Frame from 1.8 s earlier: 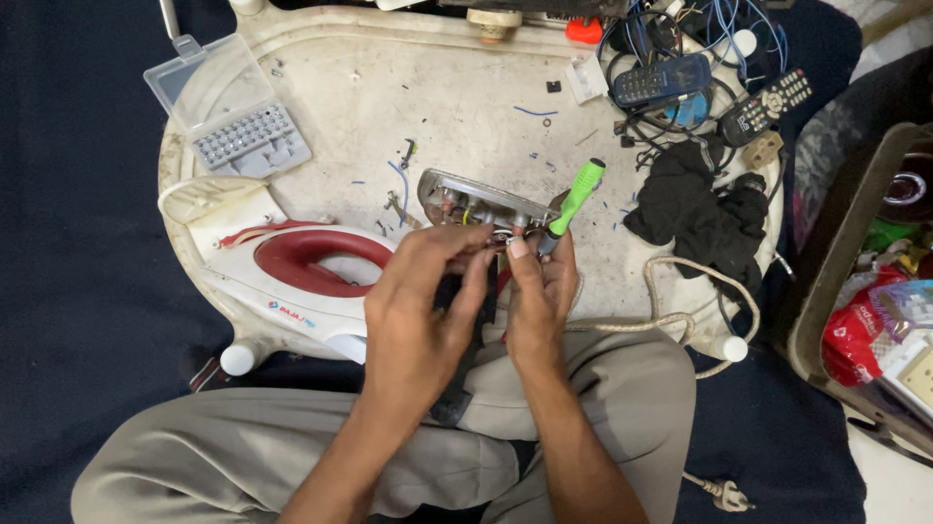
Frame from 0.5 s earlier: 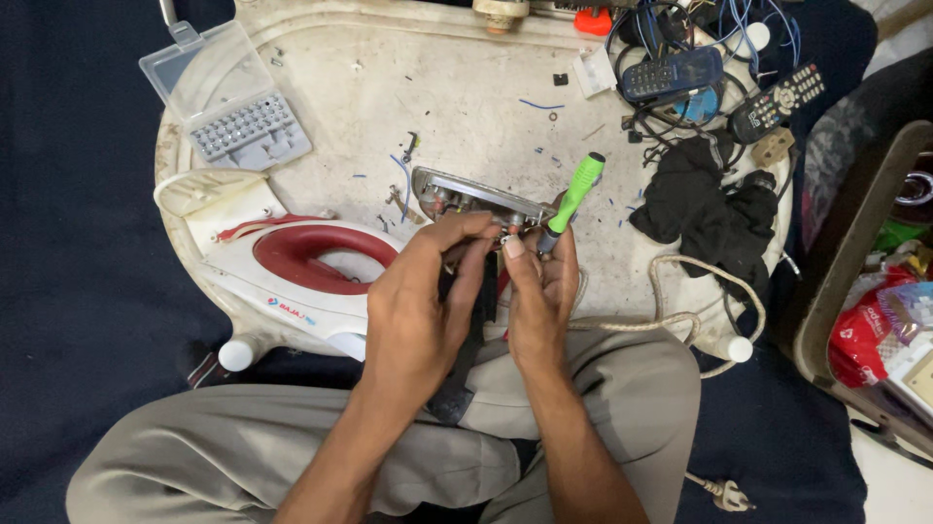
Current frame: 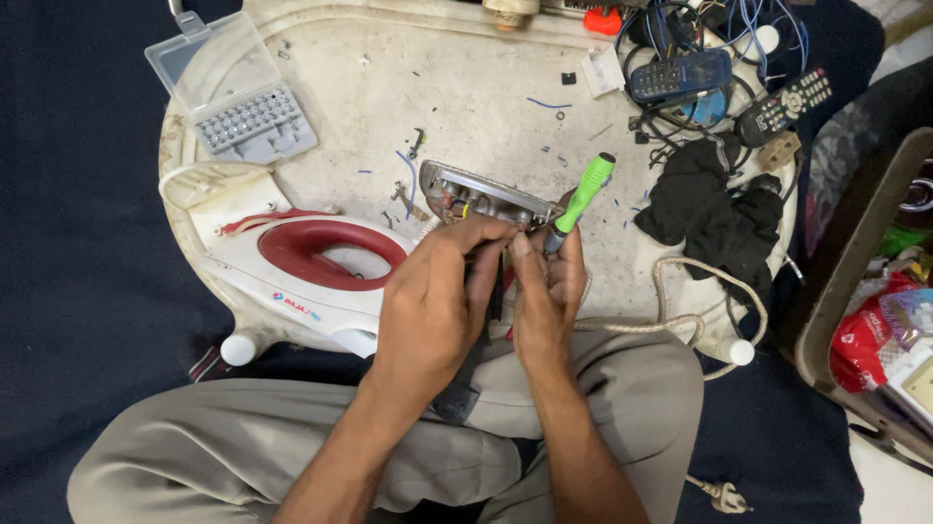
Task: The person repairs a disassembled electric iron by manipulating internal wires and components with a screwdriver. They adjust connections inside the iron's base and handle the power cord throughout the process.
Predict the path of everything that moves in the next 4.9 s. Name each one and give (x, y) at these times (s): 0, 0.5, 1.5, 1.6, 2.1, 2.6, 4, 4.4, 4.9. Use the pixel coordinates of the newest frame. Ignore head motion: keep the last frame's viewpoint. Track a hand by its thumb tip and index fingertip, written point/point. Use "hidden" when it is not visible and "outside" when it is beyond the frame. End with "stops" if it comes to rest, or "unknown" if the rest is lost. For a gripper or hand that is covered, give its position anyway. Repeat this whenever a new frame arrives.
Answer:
green-handled screwdriver: (582, 198) (578, 199) (582, 201) (581, 200) (582, 199) (582, 199) (592, 192) (618, 197) (613, 198)
metal iron soleplate with wiring: (490, 196) (485, 197) (479, 203) (478, 204) (477, 206) (479, 208) (491, 206) (511, 198) (491, 204)
black plastic iron base cover: (469, 349) (469, 349) (469, 349) (469, 349) (469, 349) (469, 349) (469, 349) (461, 338) (473, 370)
left hand: (501, 248)/(491, 227) (495, 258)/(498, 231) (491, 253)/(479, 223) (492, 256)/(481, 229) (484, 261)/(471, 219) (484, 267)/(472, 211) (368, 220)/(348, 202) (445, 272)/(424, 239) (447, 288)/(433, 264)
right hand: (520, 245)/(551, 199) (515, 243)/(548, 197) (496, 252)/(538, 206) (493, 251)/(532, 210) (494, 250)/(531, 210) (492, 247)/(524, 218) (534, 234)/(547, 208) (546, 231)/(564, 203) (531, 232)/(553, 211)

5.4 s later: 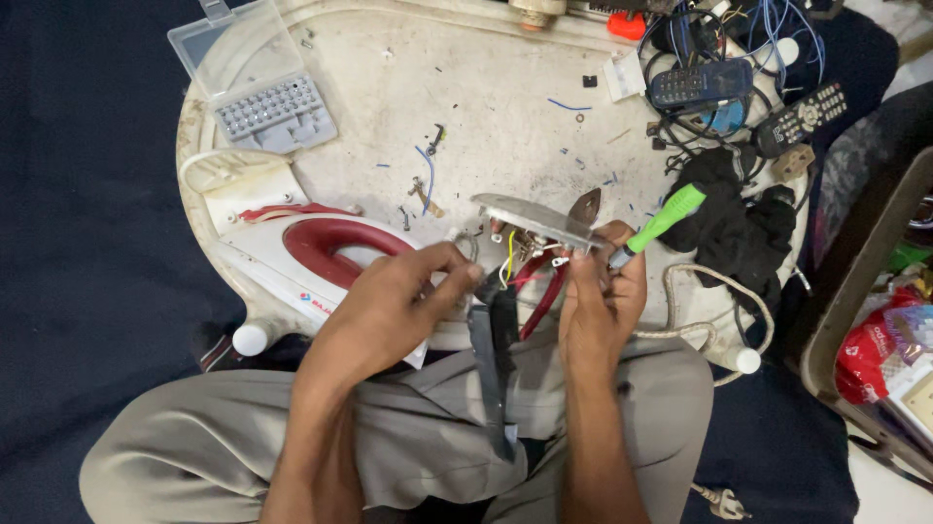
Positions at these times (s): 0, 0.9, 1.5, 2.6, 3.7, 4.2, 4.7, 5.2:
green-handled screwdriver: (657, 224) (641, 219) (638, 214) (623, 199) stops
metal iron soleplate with wiring: (536, 223) (523, 223) (520, 216) (502, 207) (497, 211) stops
left hand: (470, 274)/(460, 278) (468, 210)/(467, 202) (432, 195)/(412, 192) (514, 263)/(508, 243) (498, 267)/(496, 249) (499, 269)/(503, 247) (495, 275)/(493, 251) (502, 279)/(489, 256)
right hand: (578, 253)/(598, 232) (559, 252)/(587, 232) (553, 246)/(583, 230) (546, 233)/(569, 212) (542, 232)/(562, 213) stops

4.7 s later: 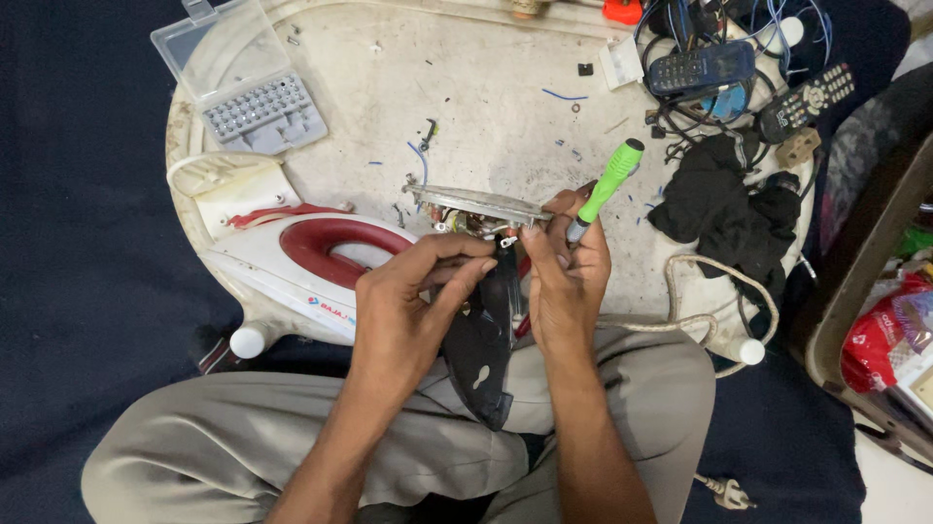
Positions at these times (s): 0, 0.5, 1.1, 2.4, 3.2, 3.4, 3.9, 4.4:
metal iron soleplate with wiring: (483, 208) (481, 206) (479, 202) (468, 201) (468, 197) (470, 195) (481, 202) (491, 205)
left hand: (481, 269)/(479, 245) (488, 273)/(474, 250) (481, 262)/(471, 237) (470, 252)/(467, 228) (462, 276)/(482, 237) (467, 283)/(487, 233) (499, 265)/(495, 236) (507, 263)/(503, 237)

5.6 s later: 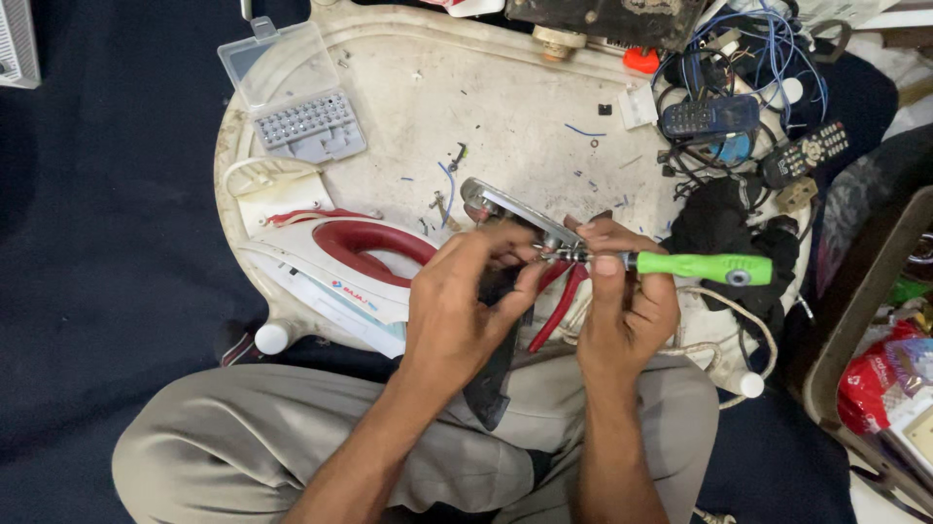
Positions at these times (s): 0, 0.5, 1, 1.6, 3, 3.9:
green-handled screwdriver: (678, 266) (668, 259) (665, 253) (661, 245) (644, 248) (599, 238)
left hand: (535, 272)/(522, 238) (536, 268)/(499, 229) (536, 267)/(503, 231) (536, 270)/(502, 234) (542, 273)/(508, 234) (542, 276)/(525, 247)
right hand: (604, 255)/(597, 247) (594, 249)/(586, 244) (586, 249)/(583, 244) (592, 245)/(587, 240) (573, 249)/(578, 244) (552, 245)/(560, 233)

